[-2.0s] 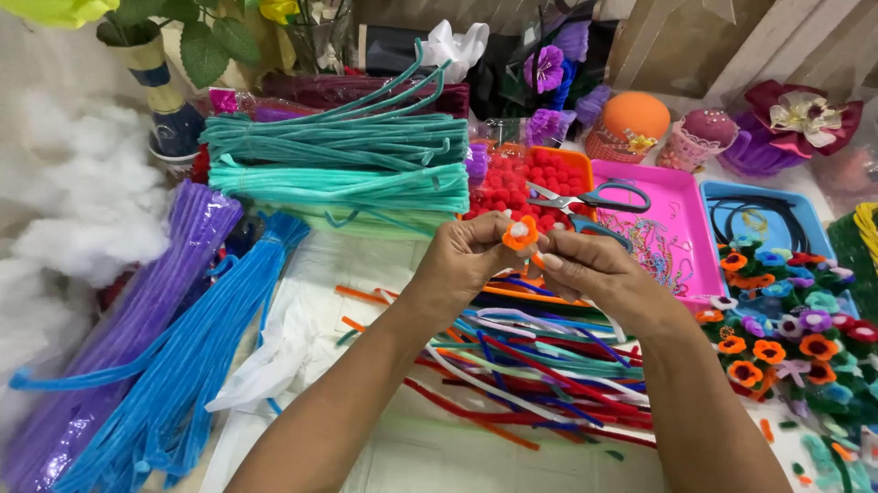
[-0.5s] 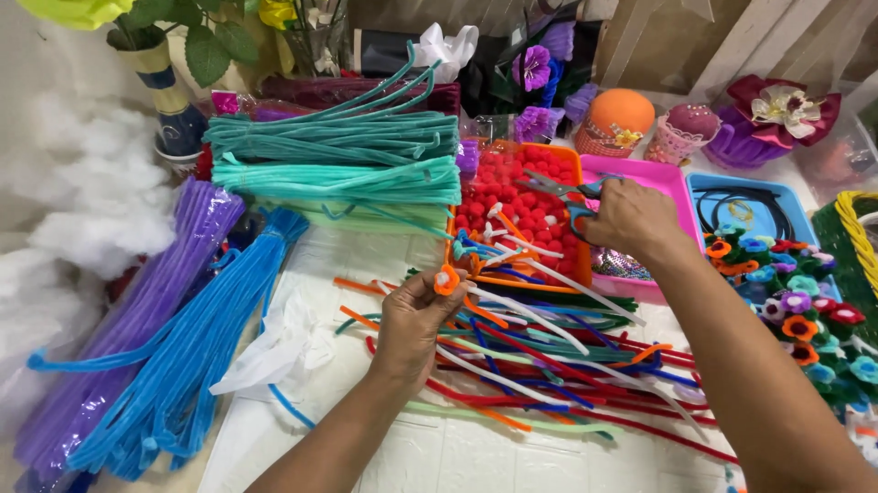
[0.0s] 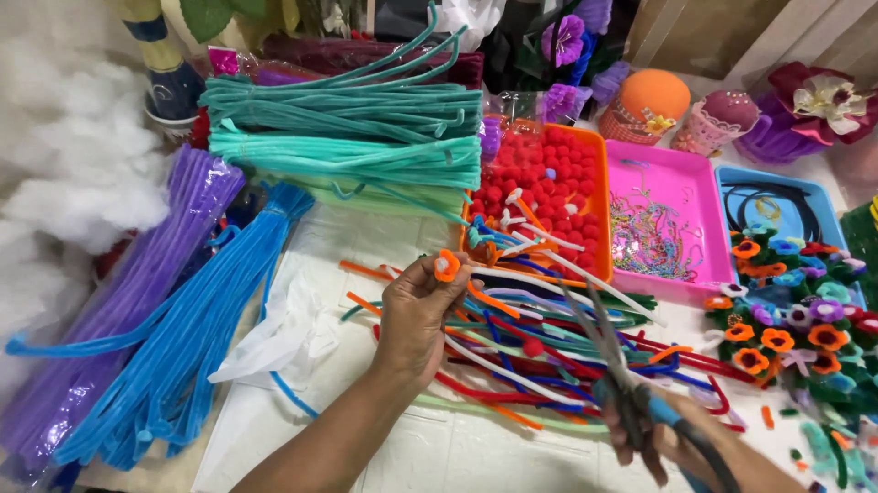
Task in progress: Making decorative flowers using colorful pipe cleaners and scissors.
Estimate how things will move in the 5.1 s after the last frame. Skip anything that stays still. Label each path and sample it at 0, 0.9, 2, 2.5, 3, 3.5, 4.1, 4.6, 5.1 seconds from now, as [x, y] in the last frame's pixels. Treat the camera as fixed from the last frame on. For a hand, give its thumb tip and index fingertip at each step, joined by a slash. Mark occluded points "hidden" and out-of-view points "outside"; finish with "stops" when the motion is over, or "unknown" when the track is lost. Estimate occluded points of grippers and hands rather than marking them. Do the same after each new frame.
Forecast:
orange pipe cleaner flower with white center: [446, 266] [491, 310] [451, 276] [456, 275] [458, 274] [468, 281] [501, 321] [513, 328] [505, 327]
scissors with gray and blue handles: [624, 383] [550, 351] [614, 249] [580, 215] stops
white pipe cleaner offcut: [549, 283] [594, 324] hidden hidden [535, 333] [535, 248] [519, 245] stops
left hand: [467, 273]/[462, 257] [514, 318]/[512, 306] [475, 286]/[474, 278] [483, 284]/[475, 276] [484, 285]/[477, 275] [494, 294]/[487, 286] [515, 327]/[512, 325] [512, 328]/[521, 313] [506, 332]/[524, 312]
right hand: [625, 392]/[605, 419] [581, 381]/[531, 406] [604, 273]/[619, 295] [590, 247]/[624, 251] [529, 360]/[532, 347] [540, 260]/[533, 237] [510, 321]/[512, 344] [538, 335]/[527, 324] [526, 336]/[507, 330]

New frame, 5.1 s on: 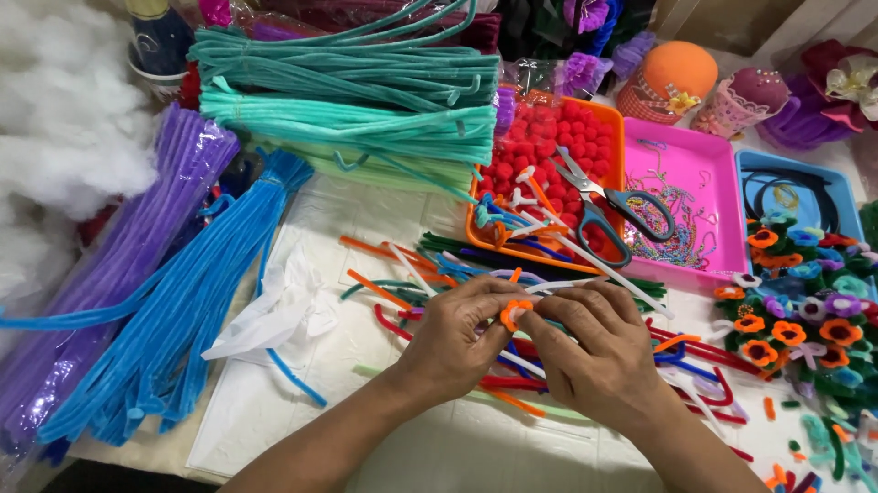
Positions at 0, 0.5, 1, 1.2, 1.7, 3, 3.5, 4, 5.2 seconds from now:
orange pipe cleaner flower with white center: [516, 314] [513, 305] [521, 300] [518, 303] [515, 303] [526, 318] [516, 287] [524, 305] [521, 300]
left hand: [515, 318]/[535, 298] [507, 310]/[533, 283] [498, 293]/[519, 263] [506, 295]/[526, 277] [508, 313]/[521, 301] [521, 322]/[524, 319] [516, 293]/[514, 272] [523, 308]/[523, 294] [524, 304]/[520, 300]
right hand: [538, 324]/[519, 317] [561, 302]/[554, 293] [551, 300]/[547, 305] [547, 299]/[544, 311] [554, 292]/[549, 286] [552, 312]/[548, 330] [549, 295]/[539, 297] [542, 303]/[540, 316] [538, 316]/[542, 328]

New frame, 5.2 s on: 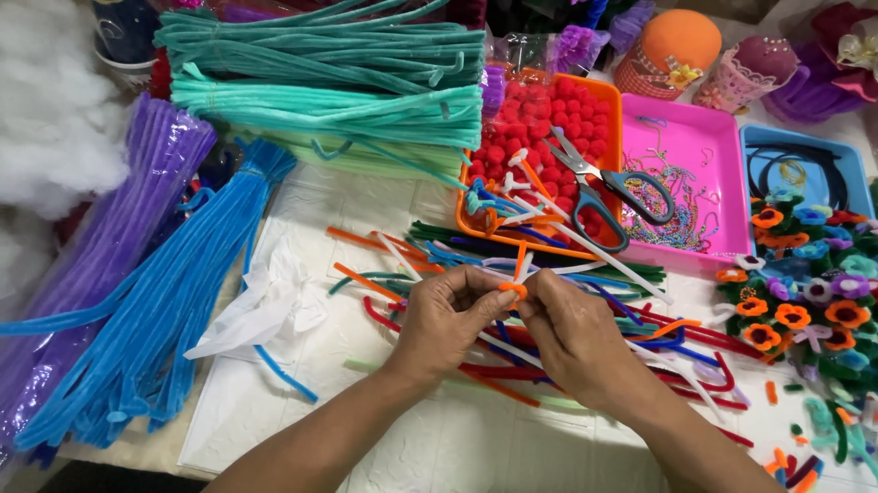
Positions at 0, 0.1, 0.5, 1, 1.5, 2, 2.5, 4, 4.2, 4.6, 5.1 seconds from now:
orange pipe cleaner flower with white center: [512, 290] [512, 295] [519, 290] [514, 305] [527, 296] [511, 302] [522, 304] [520, 303] [520, 300] [520, 309] [522, 308]
left hand: [514, 295]/[511, 291] [515, 298]/[508, 297] [515, 298]/[522, 277] [513, 305]/[516, 295] [508, 294]/[514, 290] [514, 301]/[506, 297] [509, 287]/[519, 283] [505, 288]/[540, 286] [517, 310]/[539, 284] [519, 319]/[538, 296] [519, 324]/[544, 294]
right hand: [530, 306]/[533, 318] [527, 309]/[535, 321] [529, 302]/[547, 316] [547, 295]/[532, 311] [538, 293]/[526, 310] [525, 293]/[530, 320] [535, 297]/[531, 322] [539, 297]/[536, 327] [537, 298]/[531, 326] [532, 303]/[516, 323] [538, 302]/[520, 325]

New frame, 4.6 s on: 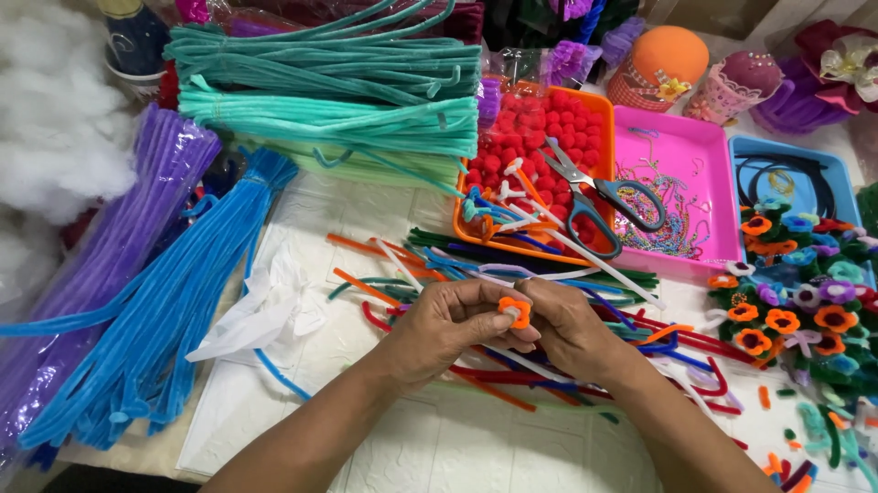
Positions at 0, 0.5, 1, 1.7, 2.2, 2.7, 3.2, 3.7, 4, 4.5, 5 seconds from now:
orange pipe cleaner flower with white center: [514, 312] [516, 311] [508, 320] [510, 303] [511, 301] [492, 287] [492, 289] [493, 288] [501, 269] [466, 254] [442, 234]
left hand: [513, 321]/[532, 299] [513, 327]/[538, 297] [512, 334]/[527, 317] [512, 313]/[523, 288] [508, 310]/[520, 289] [507, 302]/[508, 290] [501, 299]/[507, 312] [505, 301]/[507, 311] [513, 294]/[510, 290] [481, 267]/[477, 266] [456, 243]/[458, 247]
right hand: [527, 307]/[511, 327] [532, 305]/[514, 328] [521, 311]/[520, 336] [525, 304]/[526, 325] [529, 301]/[540, 326] [512, 307]/[524, 336] [507, 324]/[497, 295] [506, 316]/[489, 312] [508, 302]/[522, 314] [543, 216]/[539, 199] [532, 197]/[529, 184]

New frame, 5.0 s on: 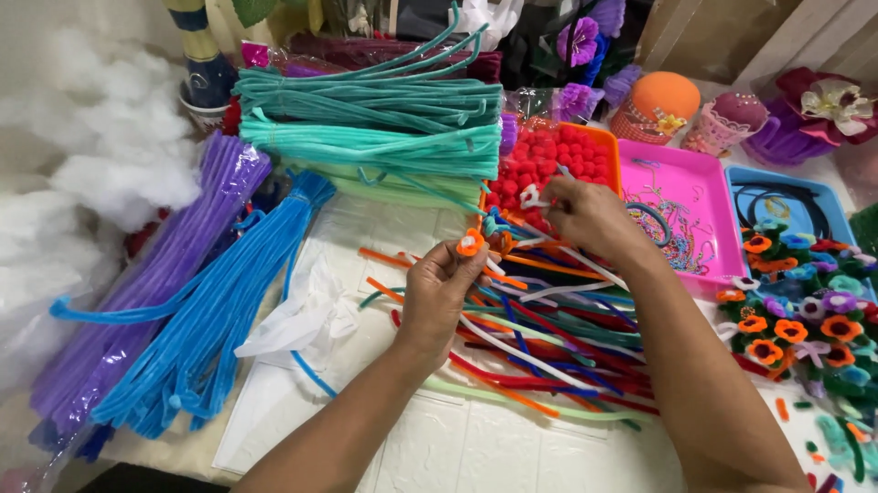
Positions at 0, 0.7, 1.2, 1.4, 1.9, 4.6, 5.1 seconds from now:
orange pipe cleaner flower with white center: [469, 244] [511, 235] [539, 208] [545, 211] [557, 229] [548, 214] [558, 228]
left hand: [483, 251]/[483, 256] [525, 245]/[515, 240] [554, 214]/[541, 210] [563, 224]/[552, 214] [550, 235]/[554, 218] [546, 214]/[547, 206] [558, 236]/[560, 230]
right hand: [547, 217]/[544, 206] [542, 222]/[537, 210] [557, 213]/[538, 219] [546, 228]/[523, 236] [574, 220]/[567, 224] unknown

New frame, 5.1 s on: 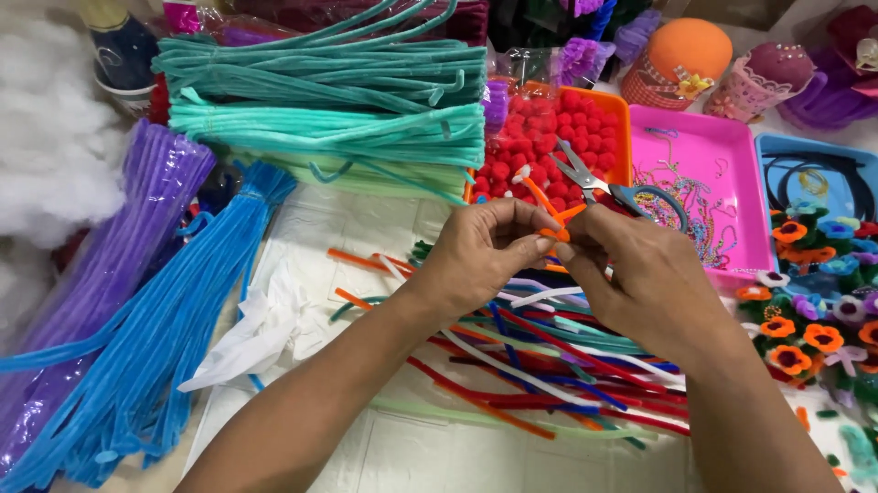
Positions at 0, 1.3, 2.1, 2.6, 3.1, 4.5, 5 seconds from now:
orange pipe cleaner flower with white center: [554, 233] [560, 226] [526, 214] stops
pile of loose multicolored pipe cleaners: [556, 352] [556, 352] [556, 352] [556, 352] [541, 352] [542, 349] [526, 356]
left hand: [554, 241]/[557, 231] [552, 223]/[566, 208] [508, 177]/[521, 161] [502, 202]/[513, 185] [457, 325]/[456, 308] [471, 327]/[470, 309] [475, 303]/[476, 271]
right hand: [566, 248]/[577, 248] [568, 219]/[552, 234] [580, 199]/[572, 190] [551, 291]/[555, 283] [543, 343]/[543, 334] [556, 314]/[551, 311] [537, 351]/[532, 343]

